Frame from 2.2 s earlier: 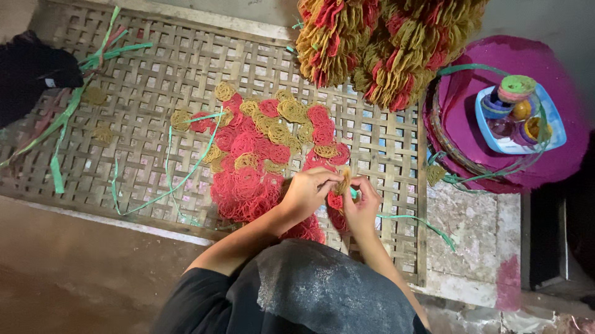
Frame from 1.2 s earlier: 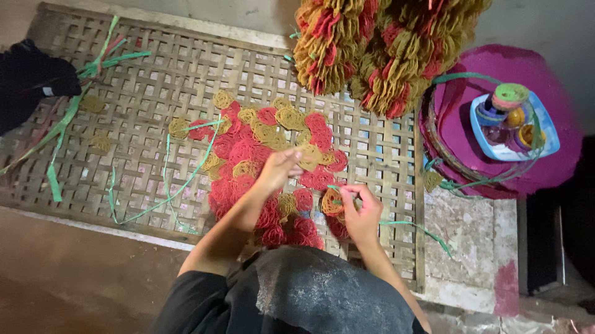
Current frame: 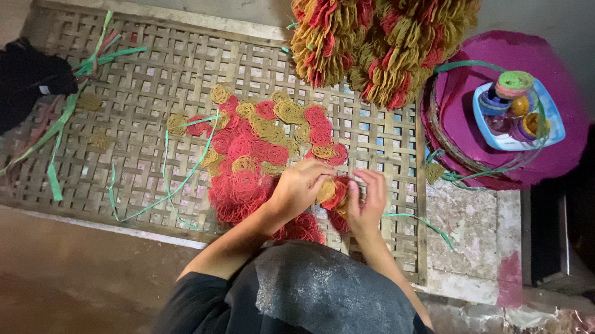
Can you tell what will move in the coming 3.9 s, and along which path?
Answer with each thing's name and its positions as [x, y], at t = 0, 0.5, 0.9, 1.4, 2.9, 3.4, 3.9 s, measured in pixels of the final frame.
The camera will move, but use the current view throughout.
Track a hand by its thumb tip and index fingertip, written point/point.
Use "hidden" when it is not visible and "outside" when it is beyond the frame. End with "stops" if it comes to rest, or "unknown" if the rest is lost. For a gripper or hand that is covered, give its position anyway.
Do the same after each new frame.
green string with threaded crackers: [337, 196] [335, 195] [335, 195] [332, 194] [337, 194] [344, 194] [346, 204]
yellow coiled cracker: [290, 112] [304, 123] [314, 130] [328, 159] hidden hidden hidden
yellow coiled cracker: hidden hidden hidden hidden hidden [282, 162] [300, 170]
left hand: [327, 177]/[333, 171] [301, 123]/[315, 106] [305, 129]/[312, 128] [320, 161]/[327, 152] [292, 187]/[294, 176] [282, 154]/[289, 149] [294, 165]/[296, 164]
right hand: [352, 178]/[354, 171] [348, 186]/[341, 186] [347, 182]/[344, 183] [340, 177]/[340, 179] [351, 193]/[347, 188] [332, 193]/[331, 186] [309, 186]/[311, 185]

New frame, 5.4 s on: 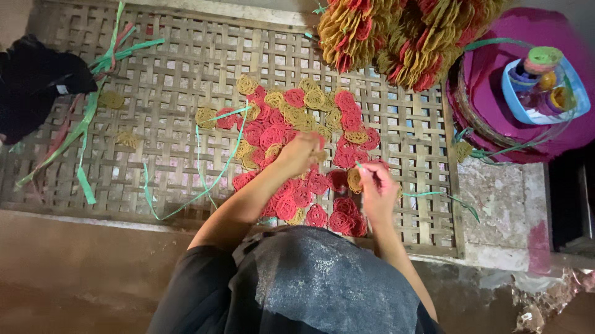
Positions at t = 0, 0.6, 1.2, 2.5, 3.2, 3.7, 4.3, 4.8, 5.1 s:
green string with threaded crackers: [368, 180] [379, 188] [381, 187] [366, 180] [379, 185] [380, 187] [380, 186] [372, 183] [371, 184]
yellow coiled cracker: hidden hidden hidden hidden [302, 144] [320, 155] [336, 161] [347, 167] hidden
left hand: [324, 157]/[320, 149] [325, 169]/[334, 156] [327, 175]/[341, 157] [281, 164]/[284, 143] [304, 143]/[304, 132] [315, 151]/[320, 145] [328, 165]/[337, 156] [334, 162]/[343, 156] [349, 162]/[357, 157]
right hand: [363, 170]/[359, 167] [339, 172]/[343, 173] [340, 173]/[345, 173] [371, 166]/[369, 163] [340, 175]/[339, 174] [340, 172]/[341, 171] [335, 172]/[338, 171] [351, 166]/[354, 159] [355, 167]/[353, 164]

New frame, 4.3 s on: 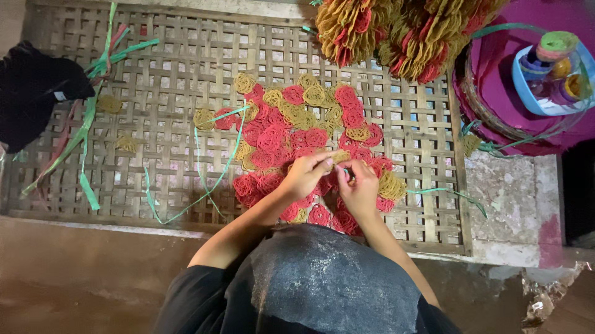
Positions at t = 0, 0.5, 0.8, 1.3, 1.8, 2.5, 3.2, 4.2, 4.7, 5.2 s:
green string with threaded crackers: [384, 183] [376, 180] [375, 182] [373, 180] [385, 183] [373, 177] [378, 183] [371, 181] [372, 177] [380, 184]
yellow coiled cracker: [338, 158] [350, 164] hidden hidden hidden hidden hidden hidden hidden hidden
yellow coiled cracker: hidden hidden hidden hidden [331, 153] [353, 172] hidden hidden hidden hidden
red coiled cracker: hidden hidden hidden hidden hidden hidden [318, 155] [352, 175] hidden hidden
left hand: [330, 162]/[340, 152] [336, 159]/[346, 153] [351, 160]/[360, 154] [312, 148]/[317, 146] [325, 152]/[331, 147] [346, 164]/[359, 158] [316, 152]/[325, 150] [347, 164]/[359, 160] [335, 176]/[332, 165] [331, 165]/[336, 142]
right hand: [338, 169]/[341, 168] [354, 163]/[357, 156] [358, 164]/[356, 161] [357, 168]/[355, 163] [342, 166]/[343, 166] [369, 164]/[375, 148] [349, 171]/[347, 170] [362, 167]/[371, 153] [386, 163]/[381, 162] [348, 169]/[350, 169]

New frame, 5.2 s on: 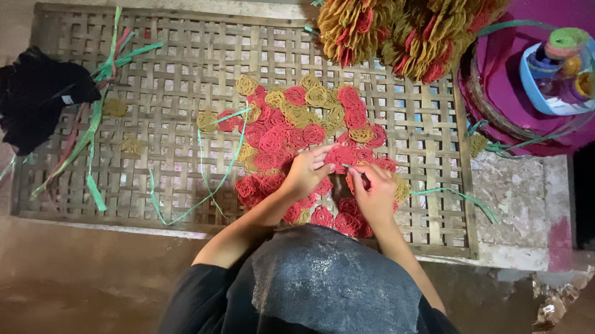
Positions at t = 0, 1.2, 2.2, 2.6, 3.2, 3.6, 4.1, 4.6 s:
green string with threaded crackers: [383, 186] [388, 187] [375, 185] [368, 181] [382, 187] stops
red coiled cracker: [338, 159] [347, 160] [354, 178] hidden hidden hidden hidden hidden
red coiled cracker: hidden hidden hidden [321, 178] [330, 161] [333, 161] [337, 164] [346, 180]
left hand: [334, 166]/[339, 143] [335, 174]/[344, 151] [345, 163]/[357, 153] [322, 182]/[326, 175] [318, 161]/[327, 152] [322, 162]/[332, 151] [324, 167]/[331, 158] [335, 167]/[342, 163]
right hand: [351, 170]/[353, 170] [346, 169]/[350, 170] [365, 168]/[365, 165] [365, 175]/[368, 172] [346, 171]/[351, 174] [345, 172]/[351, 174] [343, 170]/[348, 173] [347, 168]/[350, 165]

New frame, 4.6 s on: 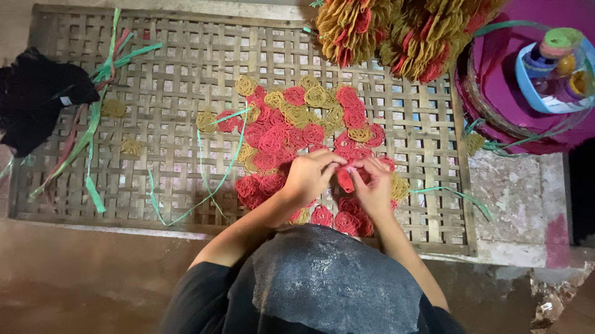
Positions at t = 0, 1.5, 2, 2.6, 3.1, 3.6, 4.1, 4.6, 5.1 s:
yellow coiled cracker: hidden hidden [313, 138] [316, 141] [317, 142] [335, 162] hidden hidden hidden
left hand: [334, 166]/[341, 162] [306, 131]/[319, 108] [311, 137]/[321, 131] [318, 150]/[321, 129] [319, 153]/[321, 130] [324, 162]/[340, 145] [339, 120]/[346, 94] [318, 117]/[326, 109] [316, 141]/[321, 129]
right hand: [346, 168]/[349, 165] [338, 170]/[333, 165] [336, 159]/[339, 160] [334, 161]/[339, 162] [334, 161]/[339, 163] [352, 157]/[350, 149] [356, 172]/[343, 170] [347, 155]/[347, 155] [339, 153]/[343, 153]

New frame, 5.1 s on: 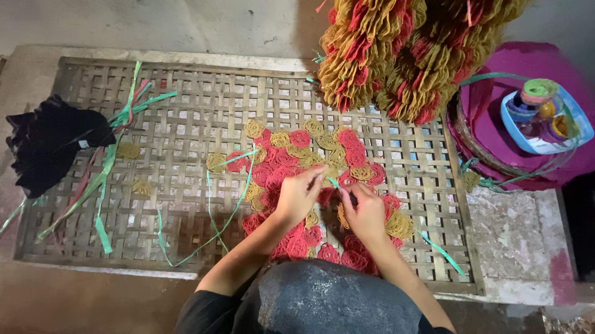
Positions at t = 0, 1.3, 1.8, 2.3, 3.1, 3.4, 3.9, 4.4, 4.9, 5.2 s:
yellow coiled cracker: hidden [330, 137] [334, 169] [337, 173] hidden hidden hidden hidden hidden hidden
yellow coiled cracker: [314, 127] [314, 127] [314, 127] [314, 127] [314, 127] [314, 127] [332, 164] [342, 174] hidden hidden
left hand: [320, 179]/[324, 167] [327, 142]/[332, 136] [325, 175]/[332, 170] [333, 184]/[333, 175] [343, 161]/[350, 156] [311, 130]/[302, 112] [323, 173]/[331, 162] [326, 184]/[338, 170] [338, 186]/[345, 182] [330, 167]/[331, 153]
right hand: [342, 190]/[345, 190] [361, 196]/[355, 193] [345, 183]/[349, 184] [341, 187]/[347, 190] [347, 200]/[342, 200] [342, 205]/[339, 202] [342, 181]/[343, 181] [342, 184]/[342, 185] [343, 196]/[341, 182] [355, 197]/[350, 195]

